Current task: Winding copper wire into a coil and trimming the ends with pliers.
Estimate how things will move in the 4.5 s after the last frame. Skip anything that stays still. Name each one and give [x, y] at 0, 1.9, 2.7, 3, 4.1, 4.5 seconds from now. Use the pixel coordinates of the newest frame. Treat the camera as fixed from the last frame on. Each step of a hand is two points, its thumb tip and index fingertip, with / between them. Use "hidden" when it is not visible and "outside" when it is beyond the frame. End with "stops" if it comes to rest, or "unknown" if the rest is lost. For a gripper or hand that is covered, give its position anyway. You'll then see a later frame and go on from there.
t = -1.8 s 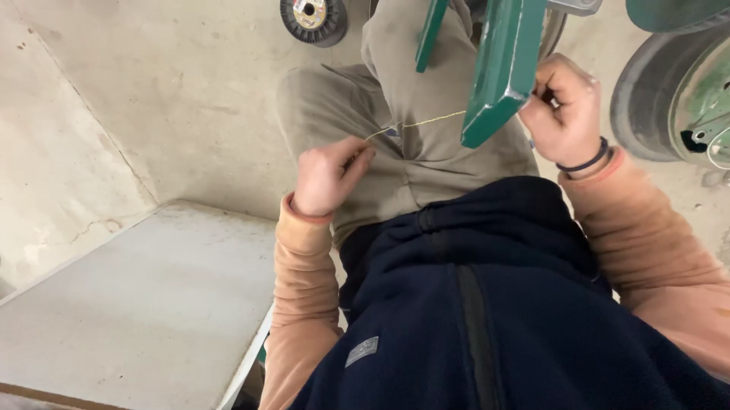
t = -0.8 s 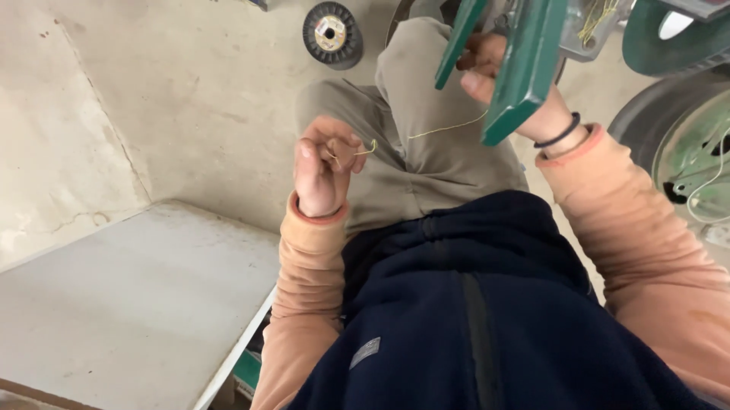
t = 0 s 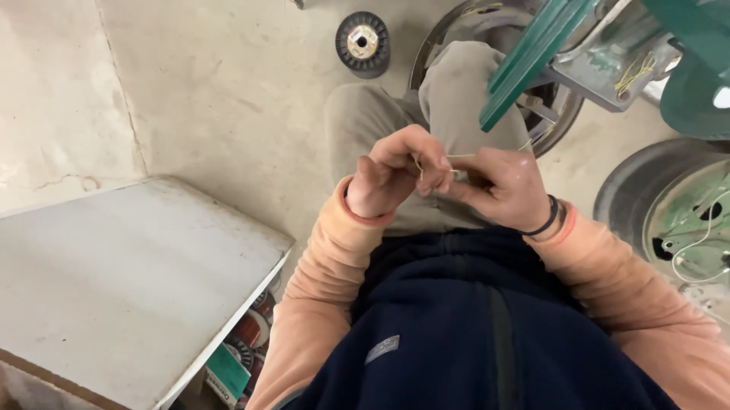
short yellow tie string: [433, 169] hidden outside outside outside outside
left hand: [353, 162]/[437, 164] outside outside outside outside outside

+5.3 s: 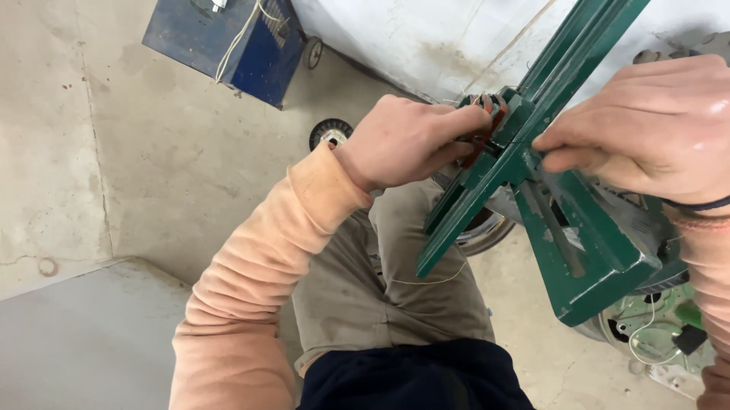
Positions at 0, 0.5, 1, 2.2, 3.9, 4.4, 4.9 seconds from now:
copper wire coil: [484, 128] [477, 129] [488, 131] [476, 131] [466, 146] [481, 146] [481, 146]
left hand: [468, 149]/[484, 118] [467, 143]/[475, 125] [466, 141]/[470, 123] [464, 139]/[465, 120] [461, 139]/[459, 123] [460, 139]/[460, 126] [438, 149]/[439, 125]
right hand: [551, 170]/[551, 135] [564, 162]/[568, 132] [527, 164]/[541, 131] [543, 182]/[545, 145] [667, 158]/[675, 110] [479, 143]/[477, 110] [492, 137]/[493, 123]

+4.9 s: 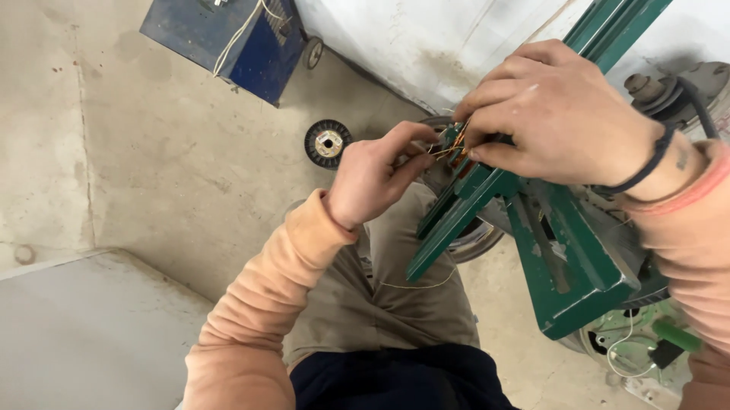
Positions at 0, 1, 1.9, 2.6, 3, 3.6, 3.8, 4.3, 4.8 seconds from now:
short yellow tie string: [449, 149] [469, 136] [467, 140] [455, 155] [466, 140] [485, 139] [483, 136] [471, 146] [477, 134]
left hand: [430, 157]/[431, 134] [454, 160]/[471, 155] [455, 166]/[462, 159] [455, 150]/[458, 139] [451, 155]/[464, 141] [446, 180]/[461, 173] [440, 175]/[455, 173] [450, 171]/[455, 167] [476, 154]/[462, 108]
right hand: [479, 148]/[480, 135] [497, 160]/[490, 146] [483, 144]/[473, 125] [478, 159]/[484, 140] [483, 138]/[472, 122] [511, 111]/[523, 110] [518, 96]/[532, 97] [512, 96]/[522, 91] [503, 144]/[510, 138]

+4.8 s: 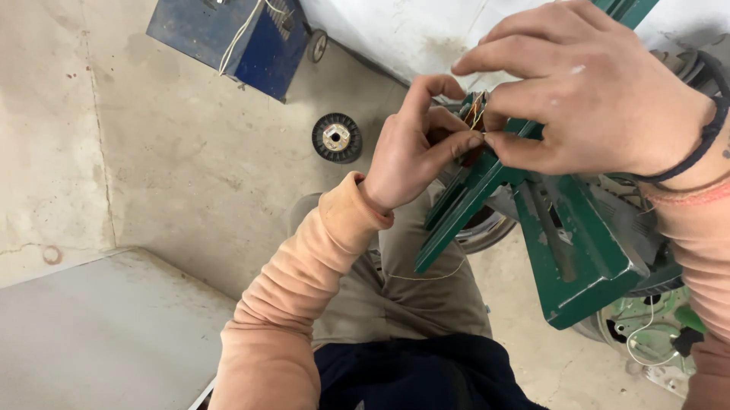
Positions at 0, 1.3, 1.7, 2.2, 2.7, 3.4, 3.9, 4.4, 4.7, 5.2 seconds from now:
short yellow tie string: [476, 117] [463, 120] [472, 151] [466, 154] [469, 142] [467, 157] [470, 151] [476, 127] [476, 127] [482, 138]
left hand: [476, 139]/[460, 91] [464, 139]/[457, 131] [455, 144]/[459, 136] [451, 143]/[455, 139] [460, 152]/[462, 144] [454, 151]/[459, 147] [460, 142]/[462, 130] [465, 137]/[453, 132] [462, 141]/[451, 139] [472, 135]/[475, 117]
right hand: [502, 127]/[510, 120] [489, 136]/[489, 117] [487, 112]/[474, 94] [482, 119]/[484, 110] [500, 102]/[503, 92] [485, 128]/[478, 109] [498, 117]/[491, 100] [516, 114]/[503, 100] [509, 103]/[506, 91] [499, 107]/[493, 95]

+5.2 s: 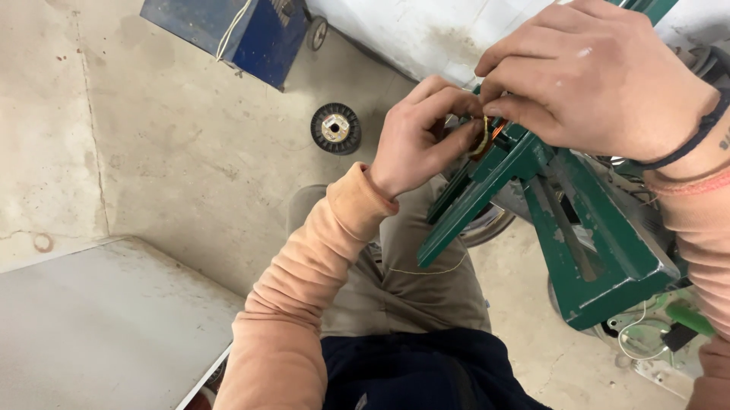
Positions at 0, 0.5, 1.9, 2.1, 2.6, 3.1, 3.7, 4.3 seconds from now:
short yellow tie string: [485, 132] [483, 128] [473, 108] [477, 116] [488, 114] [485, 122] [470, 125] [473, 122]
left hand: [474, 129]/[478, 111] [474, 133]/[473, 117] [469, 137]/[471, 118] [475, 140]/[477, 121] [482, 144]/[479, 122] [449, 149]/[465, 126] [445, 132]/[446, 124] [455, 148]/[456, 124]
right hand: [504, 101]/[498, 88] [502, 101]/[496, 88] [489, 94]/[497, 86] [485, 86]/[498, 85] [500, 85]/[511, 82] stops

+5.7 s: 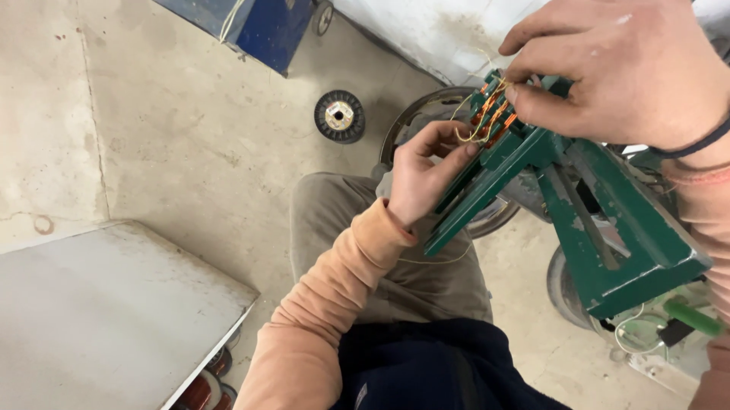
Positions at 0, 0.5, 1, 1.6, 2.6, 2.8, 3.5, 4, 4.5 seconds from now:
short yellow tie string: [480, 123] [484, 121] [485, 122] [490, 131] [495, 126] [504, 101] [496, 97] [485, 119] [473, 106]
left hand: [473, 149]/[470, 130] [457, 190]/[457, 183] [471, 150]/[466, 127] [454, 169]/[456, 160] [469, 158]/[494, 152] [481, 145]/[488, 135] [482, 113]/[476, 75] [482, 125]/[484, 110] [480, 118]/[483, 106]
right hand: [517, 85]/[524, 72] [516, 87]/[522, 73] [518, 88]/[524, 75] [527, 86]/[535, 76] [522, 87]/[535, 75] [527, 87]/[540, 77] [523, 92]/[530, 83] [512, 113]/[503, 83] [514, 119]/[517, 105]

